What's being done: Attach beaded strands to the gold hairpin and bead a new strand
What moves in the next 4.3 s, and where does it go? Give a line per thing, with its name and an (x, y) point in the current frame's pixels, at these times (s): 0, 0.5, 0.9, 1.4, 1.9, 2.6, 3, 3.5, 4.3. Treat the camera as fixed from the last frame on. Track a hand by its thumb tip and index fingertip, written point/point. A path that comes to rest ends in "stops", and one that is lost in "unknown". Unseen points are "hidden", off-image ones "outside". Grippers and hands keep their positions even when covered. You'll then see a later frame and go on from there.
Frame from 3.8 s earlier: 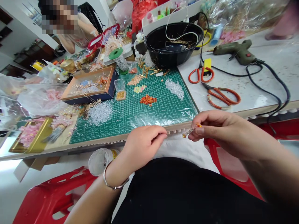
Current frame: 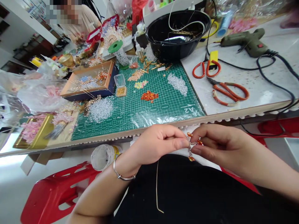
wire sprig with orange and clear beads: (192, 146) (186, 140) (187, 139) (184, 133) (186, 136) (177, 117) (181, 116) (196, 134) (187, 134)
left hand: (196, 144)/(189, 149) (191, 138)/(183, 141) (189, 137)/(184, 139) (183, 131)/(180, 135) (190, 136)/(183, 138) (177, 117)/(174, 125) (179, 118)/(175, 126) (191, 134)/(188, 141) (188, 137)/(183, 141)

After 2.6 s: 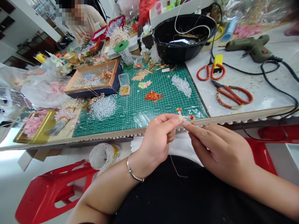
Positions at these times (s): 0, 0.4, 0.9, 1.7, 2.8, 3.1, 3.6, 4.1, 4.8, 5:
wire sprig with orange and clear beads: (184, 116) (187, 116) (202, 134) (193, 134) (197, 126) (195, 131) (191, 144) (192, 116) (195, 138) (196, 139)
left hand: (183, 116)/(180, 124) (185, 118)/(181, 125) (198, 133)/(194, 140) (193, 137)/(189, 141) (195, 142)/(193, 141) (181, 137)/(193, 133) (175, 135)/(184, 138) (192, 140)/(192, 138) (182, 131)/(181, 131) (179, 132)/(180, 131)
right hand: (194, 135)/(182, 126) (201, 131)/(186, 121) (200, 126)/(189, 127) (191, 141)/(192, 141) (201, 127)/(197, 133) (201, 130)/(194, 135) (189, 144)/(190, 146) (190, 119)/(193, 122) (195, 141)/(193, 138) (196, 143)/(193, 141)

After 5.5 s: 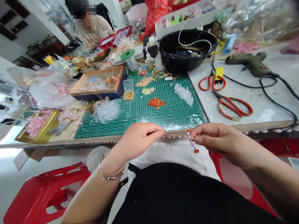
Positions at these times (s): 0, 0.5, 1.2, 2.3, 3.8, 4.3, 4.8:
wire sprig with orange and clear beads: (192, 141) (170, 128) (170, 117) stops
clear beaded wire strand: hidden hidden (99, 90) (186, 139) (185, 129) (191, 139) (193, 148)
left hand: (161, 132)/(165, 137) (105, 109)/(108, 110) (99, 87)/(101, 89) (165, 124)/(169, 127) (172, 121)/(176, 116) (191, 140)/(192, 138) (157, 117)/(161, 118)
right hand: (194, 140)/(190, 140) (167, 124)/(167, 126) (169, 115)/(168, 113) (178, 126)/(183, 134) (193, 129)/(196, 136) (187, 137)/(190, 142) (202, 142)/(205, 148)

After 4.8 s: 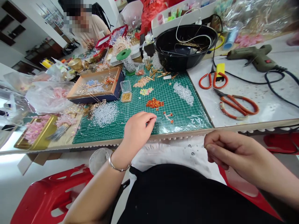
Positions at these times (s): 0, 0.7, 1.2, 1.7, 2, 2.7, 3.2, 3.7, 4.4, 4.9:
wire sprig with orange and clear beads: (168, 117) (189, 128) (194, 145) (197, 148) (199, 145) (200, 134) (203, 136) (207, 146) (213, 153) (210, 153)
clear beaded wire strand: (194, 153) (181, 140) (187, 151) hidden hidden hidden hidden hidden hidden hidden
left hand: (155, 120)/(159, 121) (182, 133)/(183, 134) (191, 142)/(191, 147) (191, 144)/(195, 150) (195, 141)/(196, 148) (196, 142)/(202, 144) (205, 145)/(201, 148) (201, 144)/(203, 150) (209, 151)/(204, 162) (208, 158)/(203, 167)
right hand: (204, 146)/(207, 153) (198, 136)/(197, 143) (206, 152)/(202, 158) (204, 153)/(202, 152) (207, 150)/(203, 148) (205, 142)/(202, 142) (207, 144)/(202, 146) (205, 147)/(198, 146) (209, 155)/(213, 163) (204, 158)/(209, 165)

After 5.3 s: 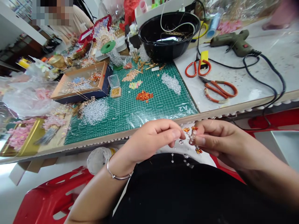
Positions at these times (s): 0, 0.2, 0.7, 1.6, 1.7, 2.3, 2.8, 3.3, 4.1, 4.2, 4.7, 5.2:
wire sprig with orange and clear beads: (193, 138) (193, 137) (186, 143) (195, 128) (193, 136) (190, 162) (189, 134) (189, 140) (193, 144) (194, 144) (198, 153) (191, 144)
clear beaded wire strand: (182, 154) (184, 155) (174, 156) (178, 127) (174, 137) (173, 166) hidden hidden hidden hidden (192, 170) (183, 165)
left hand: (180, 131)/(186, 141) (184, 139)/(184, 142) (181, 125)/(180, 129) (184, 134)/(183, 123) (186, 133)/(175, 109) (184, 129)/(185, 131) (197, 154)/(198, 154) (178, 150)/(184, 147) (185, 149)/(190, 150) (183, 148)/(191, 149) (196, 153)/(186, 150) (191, 156)/(195, 163)
right hand: (192, 136)/(197, 146) (193, 138)/(197, 145) (185, 144)/(192, 153) (193, 131)/(200, 142) (192, 138)/(198, 147) (187, 161)/(195, 166) (193, 139)/(198, 147) (188, 138)/(194, 146) (192, 143)/(196, 149) (194, 143)/(198, 149) (202, 152)/(199, 154) (192, 145)/(194, 149)

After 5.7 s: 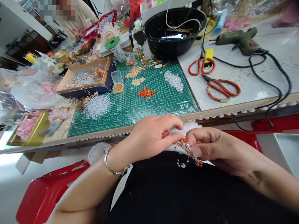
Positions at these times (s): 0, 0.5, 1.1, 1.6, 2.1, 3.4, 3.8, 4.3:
wire sprig with orange and clear beads: (189, 150) (185, 133) (188, 120) (191, 125) (189, 145) (177, 126) (177, 131) (178, 134)
clear beaded wire strand: (182, 164) (175, 142) (176, 122) (176, 123) (169, 142) (170, 140) (163, 137) (169, 145)
left hand: (182, 135)/(179, 131) (175, 119)/(172, 126) (192, 137)/(194, 140) (180, 136)/(184, 131) (189, 131)/(172, 109) (182, 132)/(184, 129) (179, 128)/(177, 133) (178, 133)/(177, 138)
right hand: (188, 150)/(191, 152) (186, 134)/(188, 139) (191, 121)/(195, 129) (193, 124)/(200, 133) (191, 143)/(191, 147) (183, 131)/(182, 136) (182, 139)/(178, 145) (192, 133)/(188, 136)

